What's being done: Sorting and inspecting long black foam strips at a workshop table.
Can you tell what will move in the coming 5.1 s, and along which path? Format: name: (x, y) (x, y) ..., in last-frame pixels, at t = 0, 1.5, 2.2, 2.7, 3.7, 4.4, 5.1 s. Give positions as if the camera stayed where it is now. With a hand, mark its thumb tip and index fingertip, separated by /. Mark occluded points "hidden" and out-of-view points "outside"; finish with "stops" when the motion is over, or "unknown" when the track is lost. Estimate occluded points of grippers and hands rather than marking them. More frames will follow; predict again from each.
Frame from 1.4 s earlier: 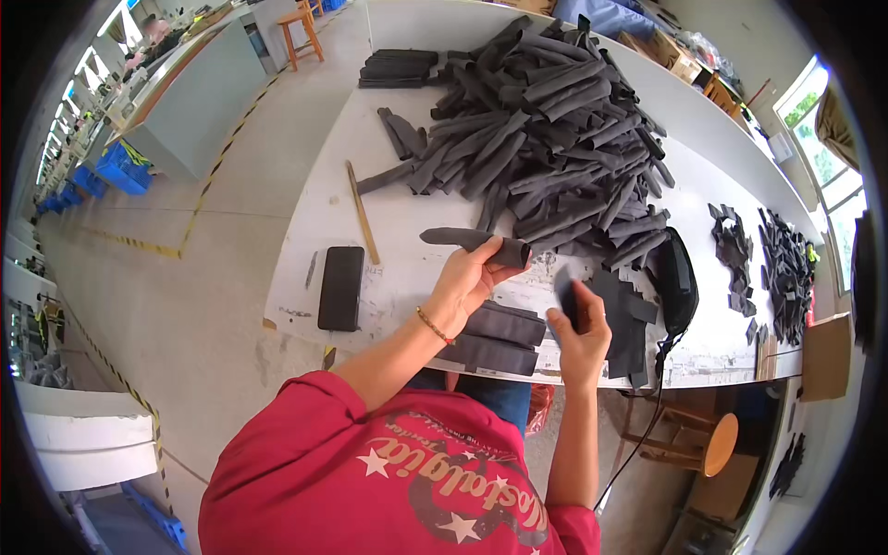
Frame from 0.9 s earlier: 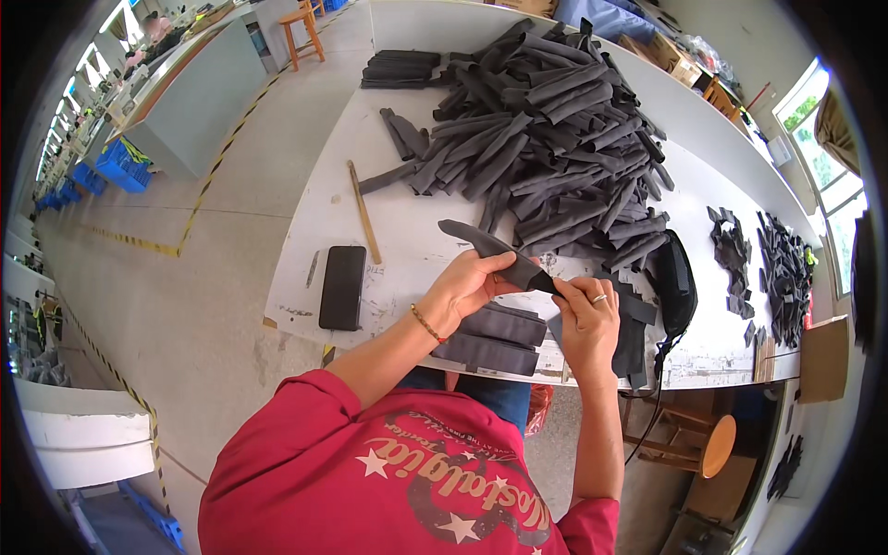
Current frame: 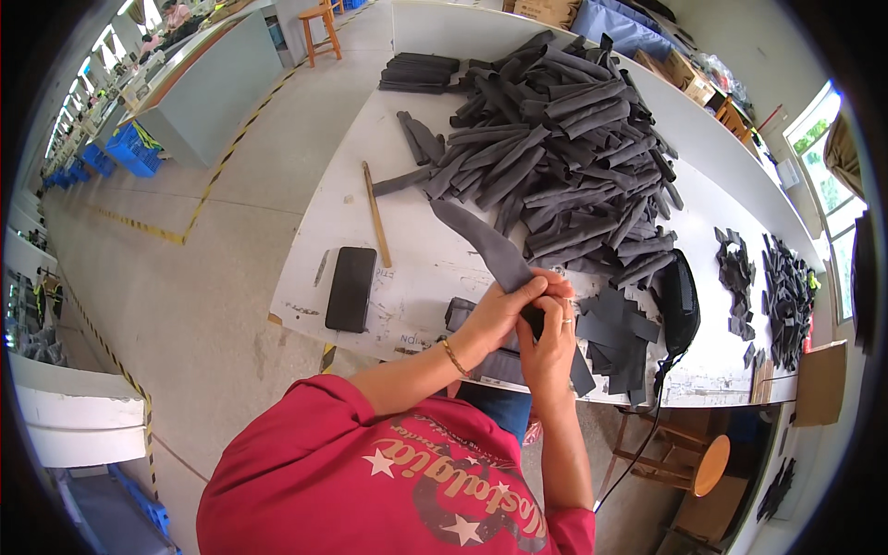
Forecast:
dark gray fabric sleeve: (488, 246) (510, 269) (514, 277) (535, 289) (531, 296) (516, 308) (499, 334)
left hand: (540, 278)/(557, 279) (532, 273)/(551, 271) (527, 262)/(558, 256) (497, 262)/(488, 244) (494, 262)/(501, 263) (475, 271)/(482, 272) (486, 222)/(482, 225)
right hand: (526, 319)/(541, 305) (541, 321)/(546, 318) (567, 316)/(562, 312) (582, 325)/(585, 327) (580, 323)/(583, 324) (568, 323)/(571, 327) (560, 365)/(574, 357)

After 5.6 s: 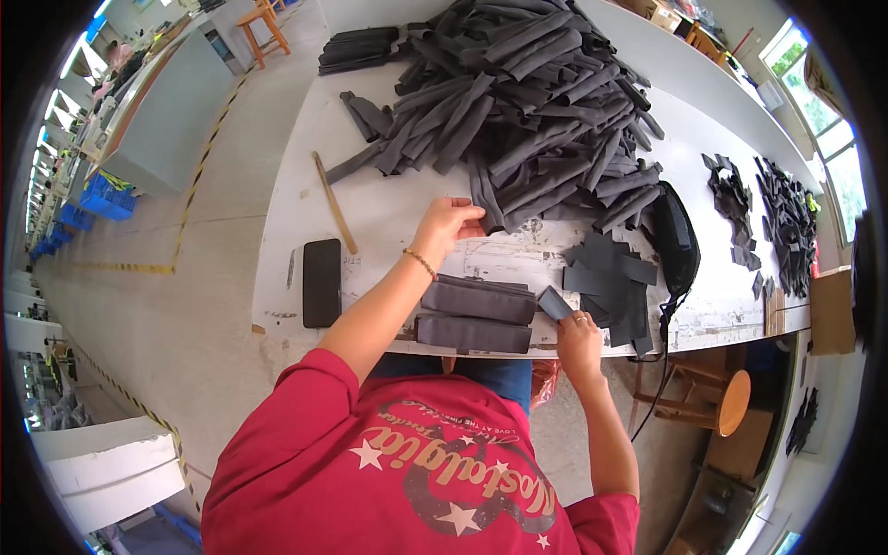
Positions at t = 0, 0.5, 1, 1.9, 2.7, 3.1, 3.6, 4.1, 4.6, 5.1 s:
dark gray fabric sleeve: (484, 194) (467, 212) (460, 215) (473, 228) (428, 219) (416, 202) (430, 221) (441, 234) stops
flat black foam strip: (588, 283) (577, 285) (527, 280) (530, 264) (508, 274) (501, 266) hidden hidden hidden hidden
flat black foam strip: (558, 307) (567, 349) stops
left hand: (480, 209)/(477, 208) (476, 215)/(486, 215) (473, 210)/(482, 208) (487, 223)/(503, 220) (478, 219)/(494, 223) (484, 225)/(501, 234) (468, 217)/(491, 217) (480, 240)/(506, 248) (474, 230)/(500, 236) (479, 237)/(505, 244)
right hand: (563, 327)/(565, 328) (583, 293)/(587, 284) (525, 297)/(532, 266) (546, 282)/(542, 259) (500, 298)/(514, 284) (497, 287)/(504, 275) (500, 292)/(509, 287) stops

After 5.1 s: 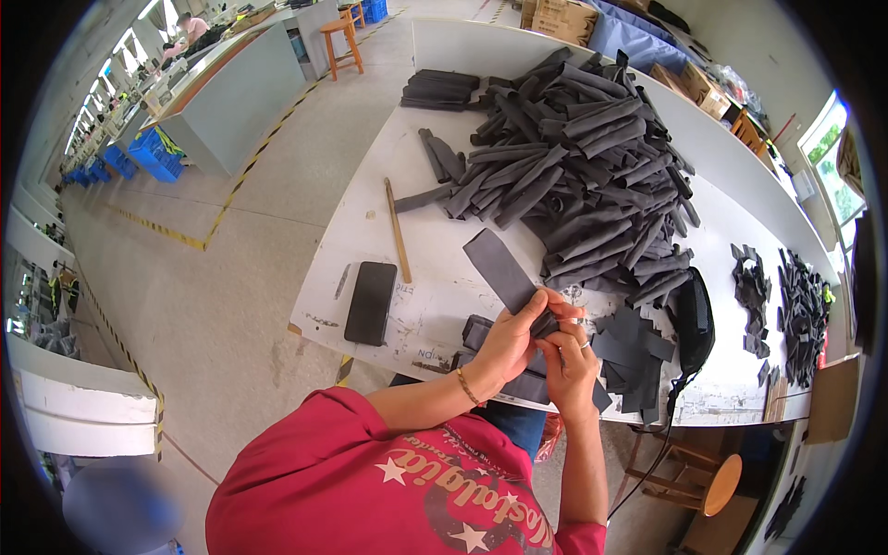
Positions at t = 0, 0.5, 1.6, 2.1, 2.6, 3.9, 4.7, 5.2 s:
dark gray fabric sleeve: (512, 283) (517, 267) (538, 344) (513, 379) (523, 379) stops
dark gray fabric sleeve: (529, 197) (529, 197) (529, 197) (529, 197) (534, 190) (542, 267) (527, 257) (518, 261)
flat black foam strip: (599, 395) (599, 395) (599, 395) (599, 395) (581, 364) (595, 322) (589, 321) (576, 323)
left hand: (539, 292)/(558, 302) (516, 264)/(539, 271) (478, 297)/(489, 298) (470, 359)/(464, 356) (524, 210)/(517, 201) (540, 273)/(545, 268) (562, 286)/(580, 278) (561, 291)/(566, 304)
right hand: (544, 340)/(551, 339) (578, 339)/(575, 334) (577, 354)/(579, 355) (543, 385)/(556, 378) (576, 394)/(582, 381) (571, 344)/(578, 324) (558, 334)/(575, 312) (547, 328)/(561, 316)

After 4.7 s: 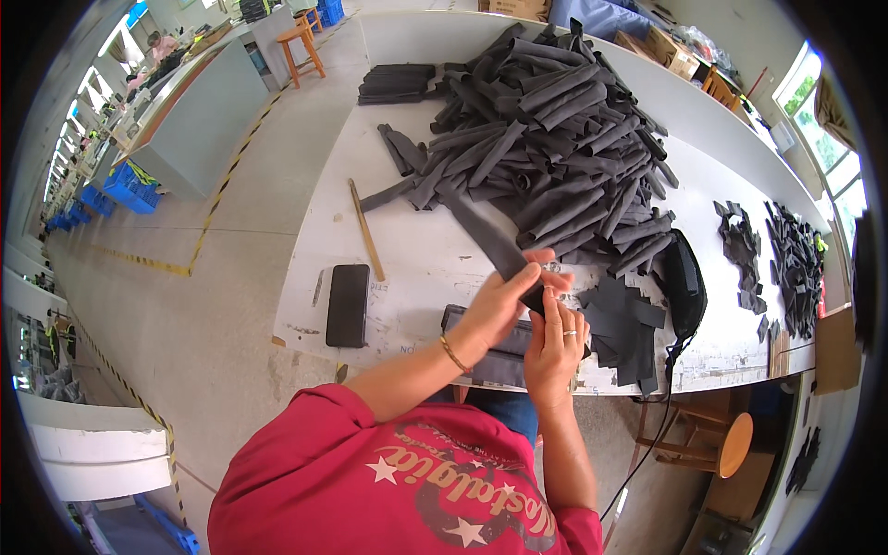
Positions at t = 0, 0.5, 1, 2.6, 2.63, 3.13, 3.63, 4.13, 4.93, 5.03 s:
dark gray fabric sleeve: (488, 239) (479, 245) (485, 251) (483, 264) (483, 264) (480, 262) (494, 276) (506, 297) (496, 332) (496, 332)
left hand: (532, 264)/(551, 253) (531, 269)/(539, 282) (513, 250)/(527, 263) (501, 258)/(527, 259) (500, 258)/(527, 259) (498, 254)/(526, 253) (491, 253)/(520, 250) (463, 257)/(473, 258) (420, 197)/(413, 196) (423, 176)/(414, 174)
right hand: (536, 314)/(549, 289) (523, 308)/(535, 295) (521, 326)/(531, 315) (534, 328)/(538, 322) (533, 328)/(538, 322) (524, 320)/(535, 309) (556, 305)/(553, 306) (566, 311)/(565, 317) (573, 337)/(579, 333) (602, 335)/(606, 333)

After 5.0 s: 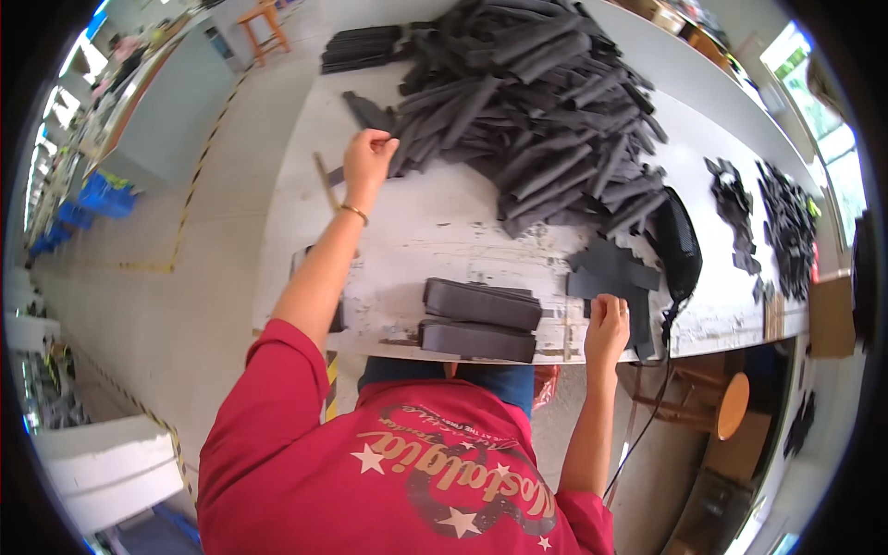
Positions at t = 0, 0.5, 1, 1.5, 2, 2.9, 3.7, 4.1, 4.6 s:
dark gray fabric sleeve: (402, 147) (406, 143) (445, 192) (453, 201) (455, 216) (466, 231) (469, 231) (460, 215) (431, 217)
flat black foam strip: (590, 287) (590, 287) (589, 291) (543, 294) (534, 294) (523, 271) (532, 268) (542, 276) (517, 284)
left hand: (396, 143)/(387, 141) (396, 149)/(390, 150) (438, 201)/(456, 191) (454, 200)/(476, 196) (472, 214)/(487, 211) (483, 229)/(501, 222) (481, 223)/(502, 215) (497, 240)/(507, 209) (492, 232)/(511, 233)
right hand: (596, 303)/(600, 300) (590, 306)/(591, 288) (601, 284)/(610, 276) (547, 309)/(559, 302) (534, 315)/(550, 300) (535, 282)/(538, 274) (552, 287)/(548, 267) (534, 278)/(545, 252) (512, 300)/(522, 289)

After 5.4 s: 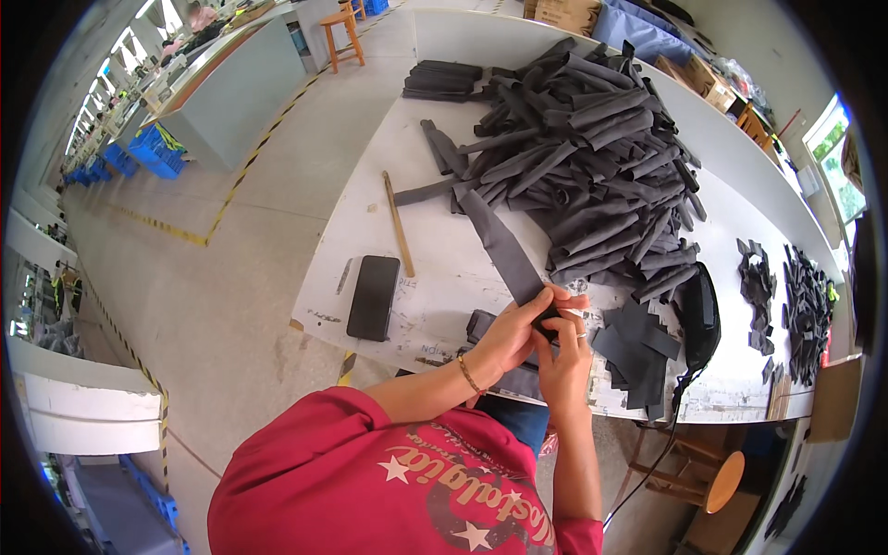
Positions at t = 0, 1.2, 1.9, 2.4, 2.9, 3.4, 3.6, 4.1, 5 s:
dark gray fabric sleeve: (506, 257) (519, 276) (524, 293) (541, 305) (527, 350) (515, 346) stops
dark gray fabric sleeve: (423, 193) (423, 193) (423, 193) (423, 193) (423, 193) (423, 193) (423, 193) (450, 194) (549, 239)
flat black foam strip: hidden hidden hidden hidden hidden (609, 345) (609, 345) (607, 346) (582, 329)
left hand: (545, 289)/(562, 299) (540, 282)/(564, 286) (520, 266)/(543, 261) (504, 269)/(513, 264) (493, 332)/(482, 327) (451, 188)/(449, 188) (440, 159)/(438, 158) (436, 205)/(428, 198) (518, 243)/(529, 235)
right hand: (543, 334)/(550, 328) (555, 345)/(563, 342) (576, 330)/(578, 333) (596, 334)/(591, 335) (571, 368)/(579, 368) (614, 359)/(621, 357) (627, 364)/(635, 357) (607, 369)/(612, 353) (575, 348)/(593, 331)

